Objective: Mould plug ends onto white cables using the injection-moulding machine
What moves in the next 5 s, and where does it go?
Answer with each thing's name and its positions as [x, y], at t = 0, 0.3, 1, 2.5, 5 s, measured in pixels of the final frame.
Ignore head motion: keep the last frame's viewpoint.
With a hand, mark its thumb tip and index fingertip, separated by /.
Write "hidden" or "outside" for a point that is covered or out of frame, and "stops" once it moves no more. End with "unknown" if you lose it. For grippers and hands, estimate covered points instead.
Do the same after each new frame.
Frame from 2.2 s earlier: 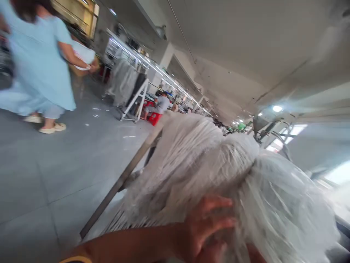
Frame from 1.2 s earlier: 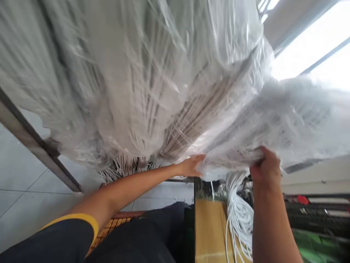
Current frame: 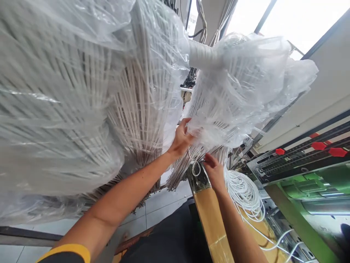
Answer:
long bundle of white cables in plastic wrap: [213, 124] [208, 131] [203, 168] [234, 211] [219, 211]
left hand: [203, 130]/[195, 122] [193, 145]/[190, 125] [182, 220]/[182, 197] [257, 236]/[254, 231] outside/[267, 258]
right hand: [208, 163]/[208, 151] [190, 162]/[189, 157] [188, 198]/[191, 189] outside outside

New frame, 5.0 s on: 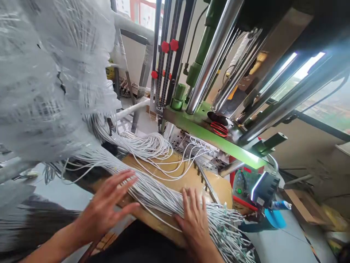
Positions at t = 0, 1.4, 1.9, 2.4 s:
long bundle of white cables in plastic wrap: [131, 183] [131, 168] stops
small bunch of white cables with moulded ends: [185, 159] [190, 156] [188, 152] [186, 147]
left hand: [147, 206]/[155, 186] [196, 158]/[193, 154] [198, 152]/[195, 156] [192, 144]/[192, 151]

